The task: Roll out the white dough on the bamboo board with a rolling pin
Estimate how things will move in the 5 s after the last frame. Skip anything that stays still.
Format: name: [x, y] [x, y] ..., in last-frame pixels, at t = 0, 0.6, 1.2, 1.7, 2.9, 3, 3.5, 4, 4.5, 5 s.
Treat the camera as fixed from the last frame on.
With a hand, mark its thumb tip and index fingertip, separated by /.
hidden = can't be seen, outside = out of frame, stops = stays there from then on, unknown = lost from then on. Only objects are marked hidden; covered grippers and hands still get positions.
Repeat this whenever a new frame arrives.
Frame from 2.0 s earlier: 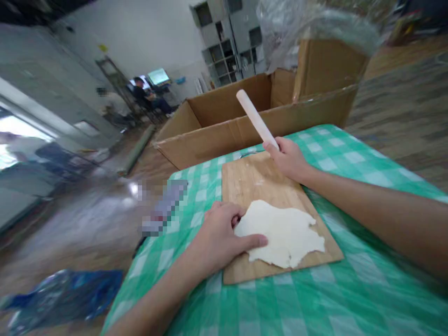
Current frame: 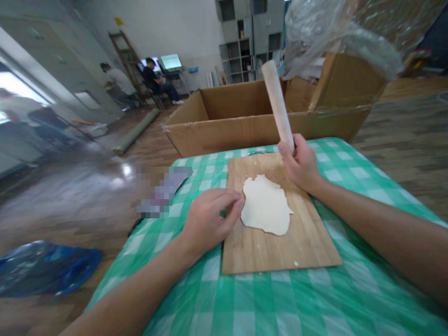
pale wooden rolling pin: [280, 114] [254, 190] [273, 229] [273, 223] [259, 198] [258, 194] [255, 183] [254, 189] [254, 201] [254, 181]
left hand: [241, 203]/[244, 203] [224, 192]/[229, 181] [244, 212]/[243, 212] [249, 213]/[243, 214] [238, 180]/[231, 189] [240, 176]/[232, 185] [245, 173]/[240, 171] [257, 187]/[246, 177] [261, 202]/[248, 193] [253, 176]/[248, 170]
right hand: [280, 145]/[283, 150] [268, 199]/[282, 196] [285, 215]/[293, 223] [283, 202]/[294, 213] [267, 182]/[283, 188] [267, 176]/[280, 184] [258, 169]/[258, 160] [256, 179]/[257, 177] [259, 193]/[266, 191] [256, 171]/[257, 166]

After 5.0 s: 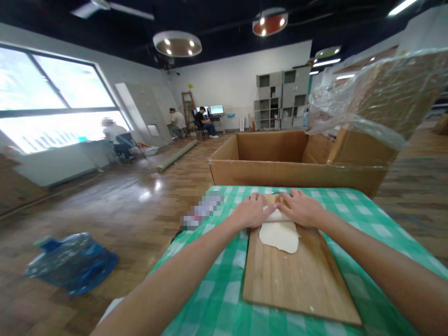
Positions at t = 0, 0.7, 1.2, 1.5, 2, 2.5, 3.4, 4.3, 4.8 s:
pale wooden rolling pin: [276, 216] [276, 221] [274, 207] [272, 203] [270, 200] [270, 199] [281, 215] [276, 215] [278, 205]
left hand: [276, 211]/[272, 205] [273, 213]/[269, 207] [269, 200]/[267, 200] [263, 185]/[258, 188] [260, 180]/[258, 183] [259, 179]/[258, 182] [275, 210]/[270, 202] [269, 207]/[265, 206] unknown
right hand: [278, 207]/[280, 203] [279, 215]/[282, 204] [272, 196]/[276, 200] [273, 185]/[283, 193] [272, 182]/[276, 184] [274, 184]/[272, 182] [290, 219]/[288, 204] [284, 213]/[285, 203] [282, 195]/[283, 192]

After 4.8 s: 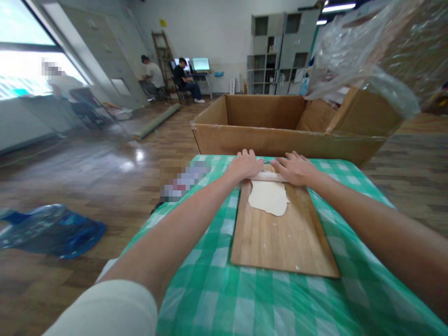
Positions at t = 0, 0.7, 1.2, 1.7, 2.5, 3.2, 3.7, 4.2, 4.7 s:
pale wooden rolling pin: [267, 176] [267, 177] [263, 182] [337, 114] [310, 148] [301, 149] [302, 149] [292, 152] [275, 176]
right hand: [273, 166]/[274, 163] [271, 174]/[273, 168] [278, 188]/[278, 185] [298, 126]/[316, 144] [281, 174]/[300, 182] [274, 166]/[293, 176] [275, 173]/[292, 181] [270, 172]/[288, 181] [289, 189]/[310, 197]

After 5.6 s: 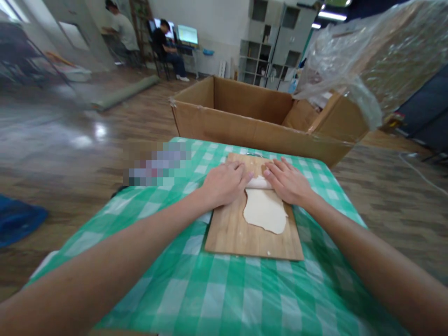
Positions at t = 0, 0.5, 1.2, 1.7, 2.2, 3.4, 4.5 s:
pale wooden rolling pin: [258, 183] [253, 181] [254, 187] [253, 185] [250, 179] [251, 176] [254, 191]
left hand: [251, 175]/[245, 172] [248, 166]/[245, 162] [246, 190]/[240, 174] [245, 179]/[241, 171] [245, 165]/[240, 157] [242, 164]/[240, 161] [248, 200]/[237, 177]
right hand: [266, 175]/[262, 168] [261, 171]/[264, 161] [264, 187]/[269, 170] [260, 178]/[261, 166] [255, 168]/[258, 156] [260, 166]/[255, 162] [258, 211]/[268, 179]

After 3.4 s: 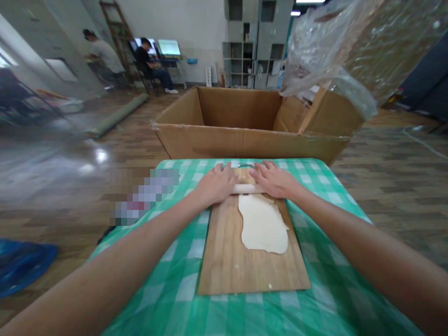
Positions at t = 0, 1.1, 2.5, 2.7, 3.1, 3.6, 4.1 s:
pale wooden rolling pin: [246, 189] [249, 211] [254, 225] [256, 230] [256, 219] [246, 196] [247, 199]
left hand: [235, 178]/[233, 174] [244, 223]/[230, 197] [241, 261]/[239, 216] [240, 275]/[238, 226] [254, 239]/[242, 211] [246, 183]/[230, 168] [245, 187]/[231, 180]
right hand: [254, 178]/[249, 173] [255, 236]/[263, 195] [262, 264]/[265, 212] [263, 282]/[267, 221] [260, 259]/[263, 207] [248, 195]/[247, 179] [250, 203]/[252, 182]

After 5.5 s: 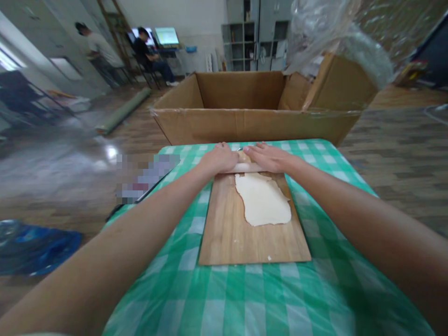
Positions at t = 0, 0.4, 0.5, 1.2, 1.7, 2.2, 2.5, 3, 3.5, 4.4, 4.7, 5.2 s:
pale wooden rolling pin: [246, 167] [248, 181] [250, 183] [249, 192] [251, 170] [252, 173] [252, 185] [253, 206] [251, 190] [253, 190] [254, 195] [252, 182]
left hand: [234, 158]/[231, 159] [240, 172]/[227, 159] [242, 178]/[228, 162] [253, 205]/[236, 176] [249, 156]/[234, 143] [250, 165]/[234, 150] [252, 191]/[238, 167] [253, 234]/[239, 195] [250, 204]/[240, 176] [255, 208]/[245, 175] [254, 218]/[244, 181] [255, 192]/[247, 165]
right hand: [245, 155]/[242, 153] [246, 184]/[255, 161] [247, 192]/[256, 165] [251, 216]/[255, 178] [250, 154]/[248, 147] [251, 168]/[252, 154] [253, 202]/[261, 169] [263, 251]/[265, 200] [260, 201]/[258, 173] [263, 197]/[266, 172] [261, 211]/[270, 178] [260, 178]/[264, 161]

